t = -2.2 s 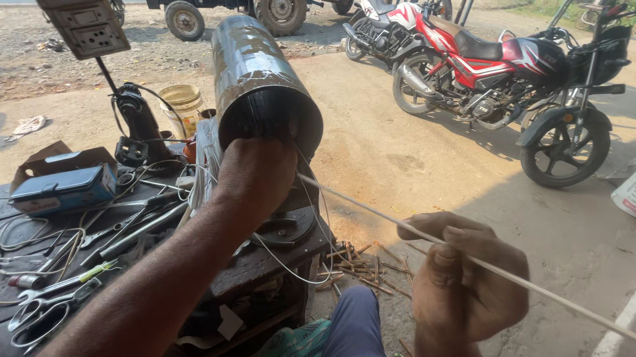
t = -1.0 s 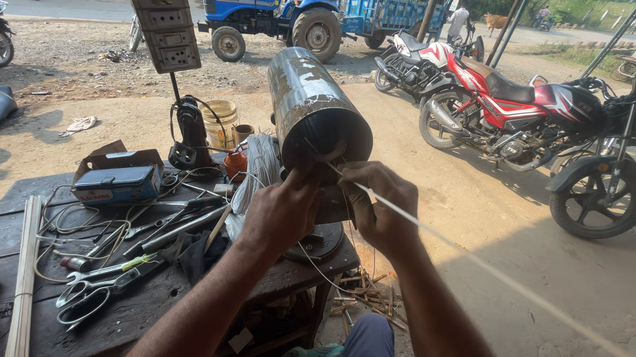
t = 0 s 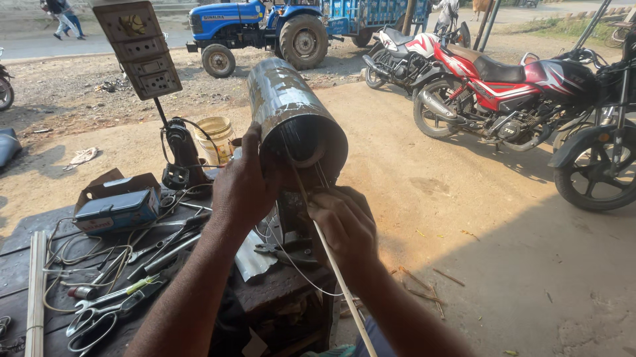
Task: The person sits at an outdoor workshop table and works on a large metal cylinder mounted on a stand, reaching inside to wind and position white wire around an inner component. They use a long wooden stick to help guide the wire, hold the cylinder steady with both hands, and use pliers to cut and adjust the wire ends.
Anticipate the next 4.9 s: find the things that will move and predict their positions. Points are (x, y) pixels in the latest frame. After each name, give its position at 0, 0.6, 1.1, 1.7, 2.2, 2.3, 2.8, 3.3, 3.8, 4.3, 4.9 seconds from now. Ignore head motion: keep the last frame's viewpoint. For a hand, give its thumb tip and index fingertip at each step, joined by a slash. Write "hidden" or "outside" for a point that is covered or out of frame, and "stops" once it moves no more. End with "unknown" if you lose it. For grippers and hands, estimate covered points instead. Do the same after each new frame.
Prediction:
long thin wooden stick: (333, 263) (318, 276) (334, 268) (329, 259) (331, 251) (333, 248) (327, 247) (316, 245) (307, 242) (303, 239) (302, 236)
dark-handled pliers: (283, 253) (283, 253) hidden hidden (368, 300) (376, 291) outside outside outside (391, 349) outside
left hand: (278, 164)/(253, 123) (273, 168)/(252, 126) (304, 218)/(310, 193) (323, 248)/(328, 228) (316, 250)/(332, 236) (318, 246)/(332, 232) (311, 243)/(331, 231) (309, 235)/(321, 227) (306, 224)/(318, 221) (303, 218)/(319, 214) (304, 215)/(317, 214)
right hand: (306, 208)/(310, 206) (303, 208)/(308, 217) (327, 250)/(338, 247) (293, 264)/(296, 243) (358, 277)/(348, 282) (374, 283)/(364, 279) (406, 350)/(451, 338) (386, 343)/(415, 351) (389, 316)/(414, 311) (381, 315)/(394, 325) (362, 289)/(372, 292)

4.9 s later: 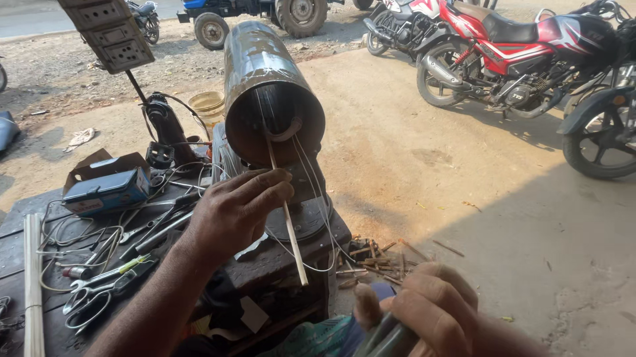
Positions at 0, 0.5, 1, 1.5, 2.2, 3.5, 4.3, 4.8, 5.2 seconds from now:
long thin wooden stick: (286, 211) (288, 204) (289, 205) (282, 205) (271, 209) (307, 207) (311, 172) (317, 65) (418, 166)
dark-handled pliers: (386, 337) (333, 274) (324, 268) (317, 269) (311, 274) (271, 225) stops
left hand: (278, 191)/(291, 189) (276, 187)/(289, 186) (277, 186)/(286, 181) (272, 183)/(283, 179) (271, 189)/(281, 181) (248, 146)/(225, 90) (254, 149)/(228, 91) stops
right hand: (333, 266)/(337, 269) (343, 268)/(336, 277) (341, 261)/(332, 284) (339, 259)/(323, 295) (328, 252)/(325, 263) (343, 189)/(339, 182) (291, 154)/(292, 145) (280, 111)/(280, 100) (373, 158)/(371, 150)

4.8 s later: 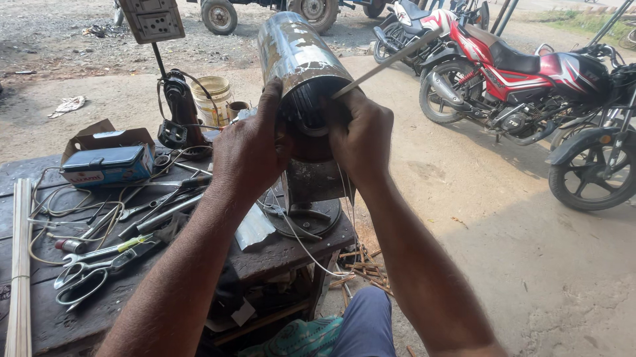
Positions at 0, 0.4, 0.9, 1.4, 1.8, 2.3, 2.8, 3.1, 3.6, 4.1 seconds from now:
large metal cylinder: (303, 74) (309, 82) (310, 83) (330, 91) (356, 91) (319, 90) (291, 84) (271, 81) (303, 99) (311, 91)
long thin wooden stick: (383, 65) (487, 179) (518, 251) (321, 286) (284, 259) (231, 219) stops
coil of white wire: (255, 147) (255, 147) (255, 147) (255, 147) (273, 180) (269, 179) (267, 180) (289, 181) (366, 180) (379, 213)
swivelling metal stand: (316, 181) (316, 181) (316, 181) (380, 168) (364, 166) (353, 163) (330, 163) (304, 141) hidden hidden
left hand: (286, 141)/(271, 78) (286, 140)/(272, 80) (287, 136)/(270, 81) (348, 126)/(328, 82) (339, 104)/(347, 76) (213, 71)/(191, 65) (209, 76)/(204, 78) (200, 132)/(177, 121) (341, 208)/(341, 180) (335, 207)/(325, 166)
right hand: (327, 107)/(328, 95) (419, 165)/(417, 157) (484, 236)/(477, 236) (322, 294)/(326, 297) (247, 251)/(247, 231) (303, 318)/(303, 303) (310, 349)/(305, 348) (308, 349)/(302, 344) (312, 338)/(312, 323) (304, 338)/(302, 321)

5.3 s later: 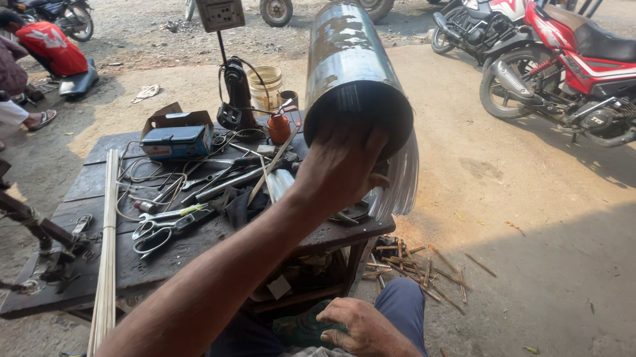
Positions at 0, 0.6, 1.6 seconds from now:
large metal cylinder: (353, 74) (356, 74) (361, 62)
left hand: (388, 183)/(383, 132) (321, 148)/(355, 102) (408, 95)/(404, 58)
right hand: (326, 336)/(324, 320) (359, 167)/(363, 148) (380, 143)/(370, 124)

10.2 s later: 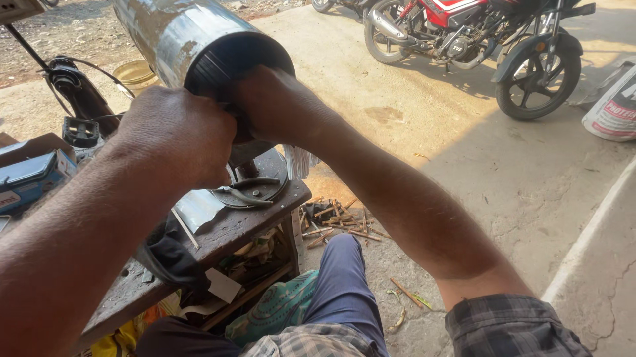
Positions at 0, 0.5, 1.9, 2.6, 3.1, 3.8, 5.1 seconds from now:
large metal cylinder: (204, 50) (221, 73) (216, 66) (218, 70) (224, 70) (231, 78) (212, 55)
coil of white wire: (301, 161) (301, 161) (301, 161) hidden hidden hidden (282, 160)
swivelling metal stand: (243, 156) (243, 156) (243, 156) (243, 156) (243, 156) (243, 156) (248, 115)
left hand: (216, 176)/(205, 149) (228, 185)/(193, 156) (180, 161)/(148, 131) (192, 178)/(186, 170) (191, 168)/(177, 164) (222, 127)/(156, 55) (140, 106)/(113, 93)
right hand: (233, 119)/(220, 106) (220, 102)/(218, 93) (270, 141)/(268, 124) (238, 123)/(226, 100) (240, 116)/(237, 107) (252, 145)/(232, 117) outside

